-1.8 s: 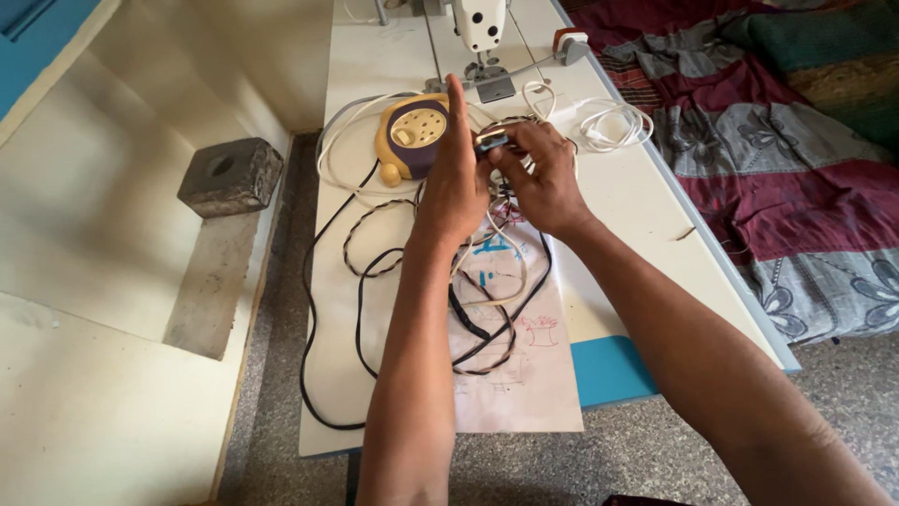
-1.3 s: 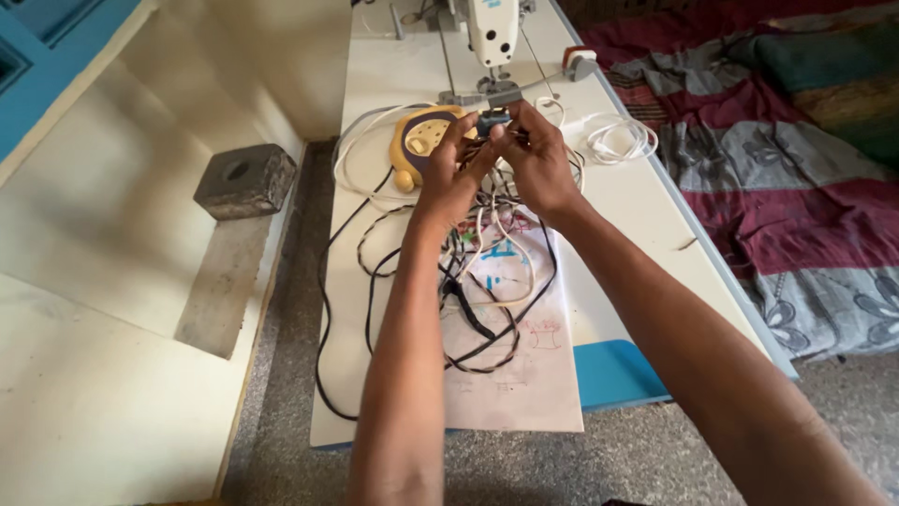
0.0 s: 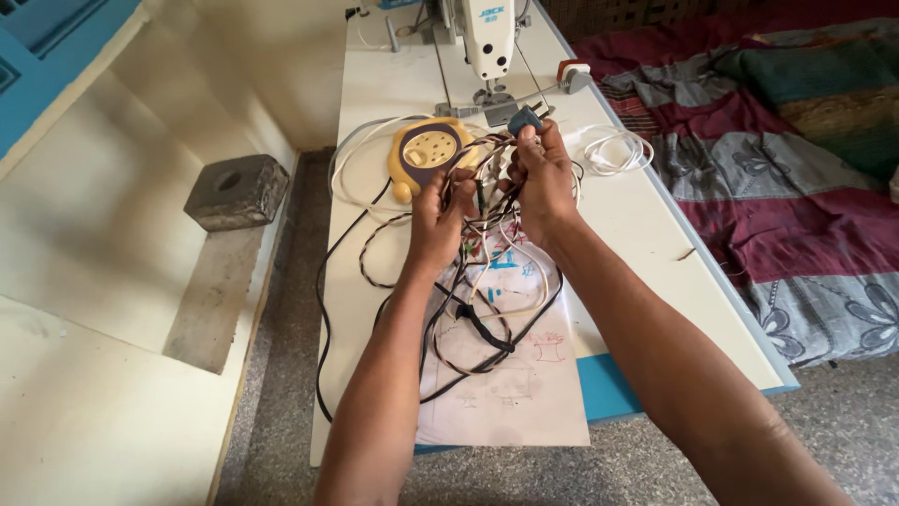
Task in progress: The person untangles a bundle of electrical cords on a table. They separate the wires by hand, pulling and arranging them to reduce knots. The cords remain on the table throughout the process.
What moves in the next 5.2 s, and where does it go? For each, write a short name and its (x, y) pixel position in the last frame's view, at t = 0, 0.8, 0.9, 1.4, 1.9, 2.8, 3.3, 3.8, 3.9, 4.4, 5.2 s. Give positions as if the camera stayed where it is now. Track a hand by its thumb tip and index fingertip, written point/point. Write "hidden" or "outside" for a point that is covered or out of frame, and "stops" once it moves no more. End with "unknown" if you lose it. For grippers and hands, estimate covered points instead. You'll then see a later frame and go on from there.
twisted black-and-tan cord with plug: (489, 176) (475, 184) (472, 185) (470, 180) (481, 187) (502, 162) (493, 167) (490, 191) (491, 191) (496, 167) (469, 169)
left hand: (474, 181)/(472, 174) (434, 163)/(442, 156) (430, 160)/(435, 156) (436, 160)/(434, 147) (469, 173)/(464, 149) (469, 178)/(462, 178) (449, 166)/(433, 190) (471, 179)/(452, 189) (477, 179)/(461, 178) (467, 171)/(450, 140) (436, 161)/(451, 161)
right hand: (524, 128)/(523, 138) (508, 141)/(508, 161) (511, 140)/(505, 159) (495, 151)/(503, 107) (488, 172)/(485, 163) (547, 126)/(533, 146) (530, 135)/(520, 154) (517, 158)/(514, 170) (512, 155)/(512, 168) (537, 134)/(521, 151) (511, 144)/(495, 159)

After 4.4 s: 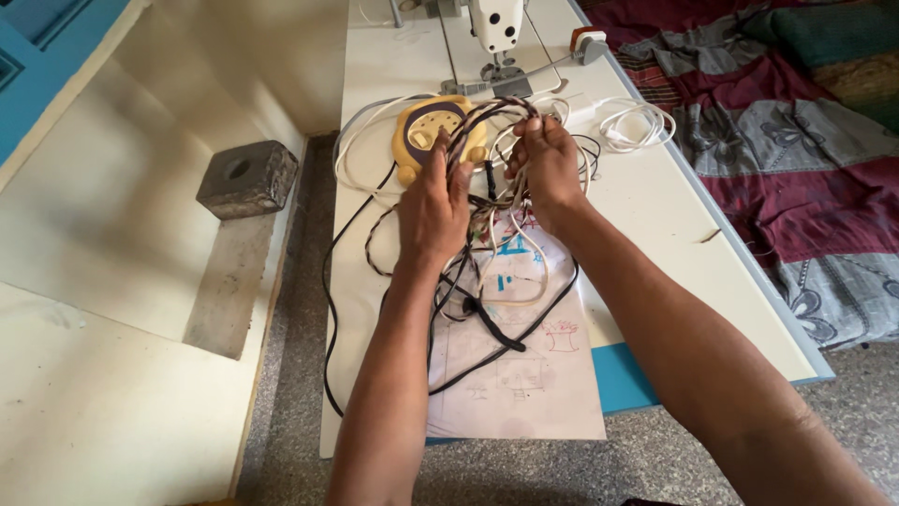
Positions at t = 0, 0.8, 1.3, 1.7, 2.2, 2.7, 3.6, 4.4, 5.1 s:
twisted black-and-tan cord with plug: (492, 155) (463, 158) (454, 160) (443, 154) (448, 156) (461, 161) (470, 164) (502, 151) (501, 152)
left hand: (461, 161)/(442, 129) (428, 152)/(444, 152) (410, 149)/(424, 151) (392, 151)/(406, 153) (391, 151)/(406, 151) (421, 149)/(429, 147) (463, 164)/(429, 126) (466, 208)/(473, 207) (390, 142)/(400, 120)
right hand: (534, 118)/(518, 136) (506, 130)/(490, 146) (522, 115)/(484, 143) (497, 154)/(475, 154) (516, 141)/(510, 126) (507, 124)/(503, 100) (504, 131)/(499, 135) (553, 109)/(545, 121) (552, 113)/(546, 123)

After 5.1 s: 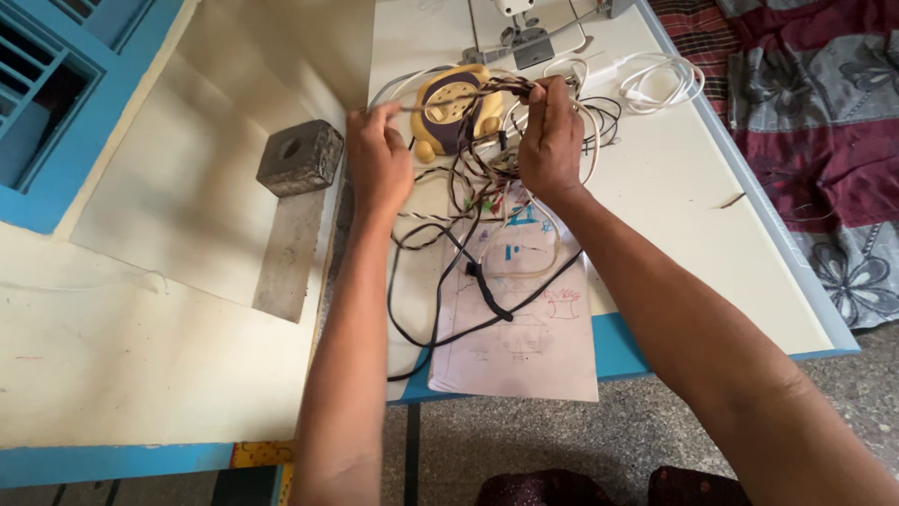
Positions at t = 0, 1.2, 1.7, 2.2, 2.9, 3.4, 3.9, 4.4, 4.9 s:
twisted black-and-tan cord with plug: (494, 129) (522, 110) (513, 96) (521, 92) (591, 111) (556, 122) (561, 142) (577, 161) (577, 177)
right hand: (538, 86)/(536, 97) (585, 74)/(561, 94) (590, 62)/(565, 80) (584, 24)/(580, 41) (666, 9)/(652, 47) (619, 31)/(612, 82) (628, 54)/(620, 105) (610, 107)/(604, 143) (606, 130)/(602, 158)

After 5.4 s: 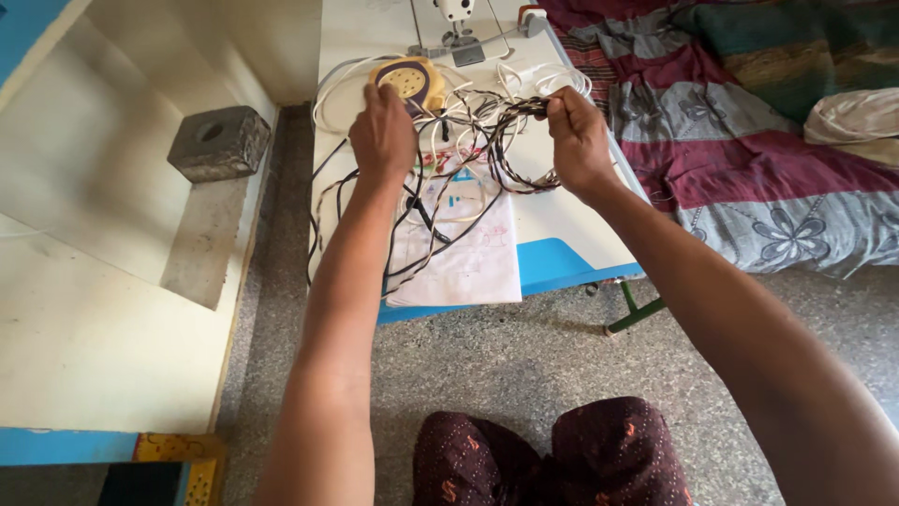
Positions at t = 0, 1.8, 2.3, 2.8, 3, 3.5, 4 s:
twisted black-and-tan cord with plug: (523, 143) (500, 158) (494, 160) (495, 153) (504, 139) (525, 141) (562, 139)
black cord with strap: (421, 215) (421, 215) (421, 215) (421, 215) (421, 215) (421, 215) (464, 216)
right hand: (554, 97)/(547, 120) (473, 142)/(477, 138) (468, 150)/(467, 103) (484, 124)/(488, 116) (494, 94)/(506, 87) (521, 130)/(525, 91) (540, 121)/(559, 114)

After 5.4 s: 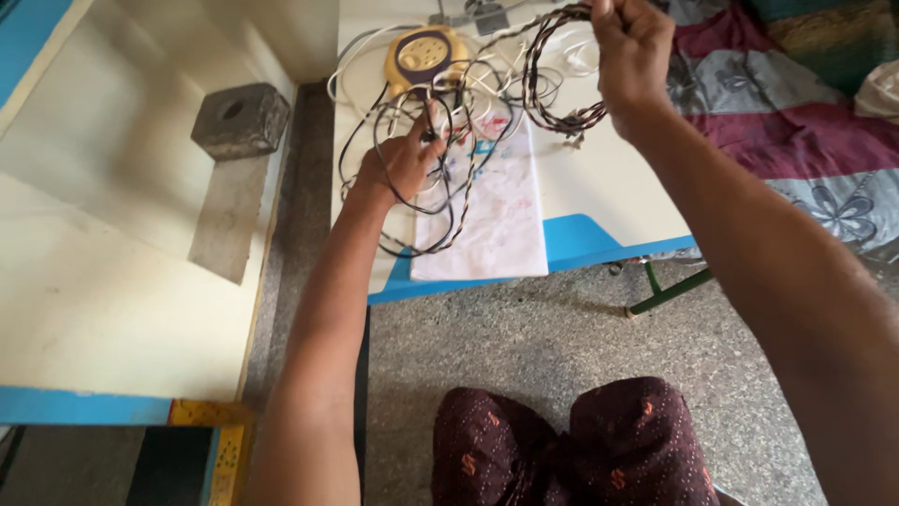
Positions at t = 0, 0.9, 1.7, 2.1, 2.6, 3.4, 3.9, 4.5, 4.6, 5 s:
twisted black-and-tan cord with plug: (565, 70) (465, 58) (526, 67) (557, 79) (546, 103) (520, 117) (513, 114) (505, 114) (505, 114) (509, 123)
black cord with strap: (433, 155) (455, 187) stops
left hand: (439, 147)/(426, 106) (445, 203)/(409, 199) unknown
right hand: outside/(596, 31) outside/(516, 5) outside/(551, 9) (578, 12)/(574, 27) (554, 41)/(545, 50) (528, 60)/(518, 69) (531, 53)/(520, 77) (534, 63)/(522, 86) (534, 70)/(516, 73) (519, 92)/(516, 34)

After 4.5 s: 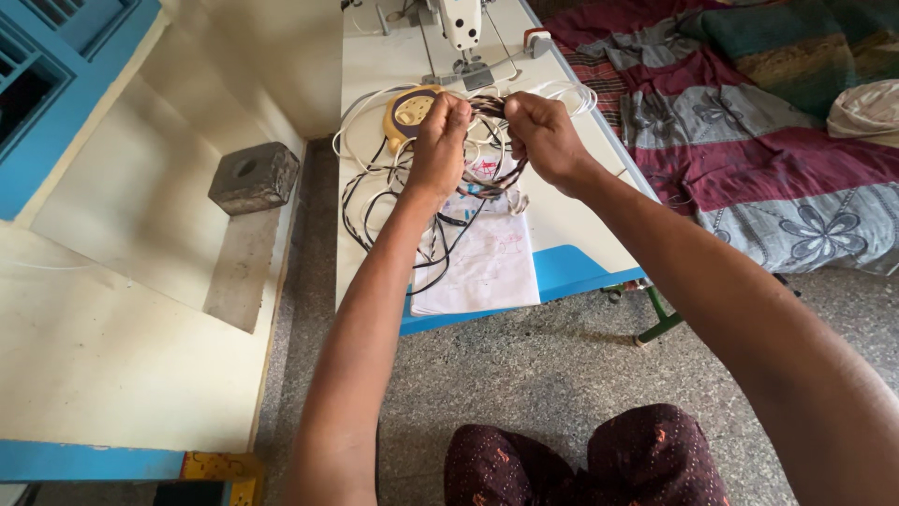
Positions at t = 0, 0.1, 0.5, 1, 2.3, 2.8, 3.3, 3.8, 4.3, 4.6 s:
twisted black-and-tan cord with plug: (487, 146) (487, 146) (490, 154) (501, 168) (487, 148) (484, 139) (484, 128) (471, 135) (472, 136) (478, 146)
left hand: (464, 103)/(467, 120) (465, 103)/(465, 119) (488, 115)/(483, 111) (500, 130)/(487, 116) (461, 127)/(468, 139) (450, 117)/(457, 132) (468, 136)/(454, 119) (440, 125)/(441, 131) (453, 123)/(451, 115) (469, 129)/(467, 121)
right hand: (508, 100)/(501, 121) (509, 106)/(494, 109) (497, 127)/(489, 76) (521, 135)/(507, 118) (522, 115)/(519, 116) (518, 114)/(509, 122) (520, 110)/(511, 117) (501, 118)/(496, 112) (482, 116)/(488, 71) (483, 124)/(478, 99)

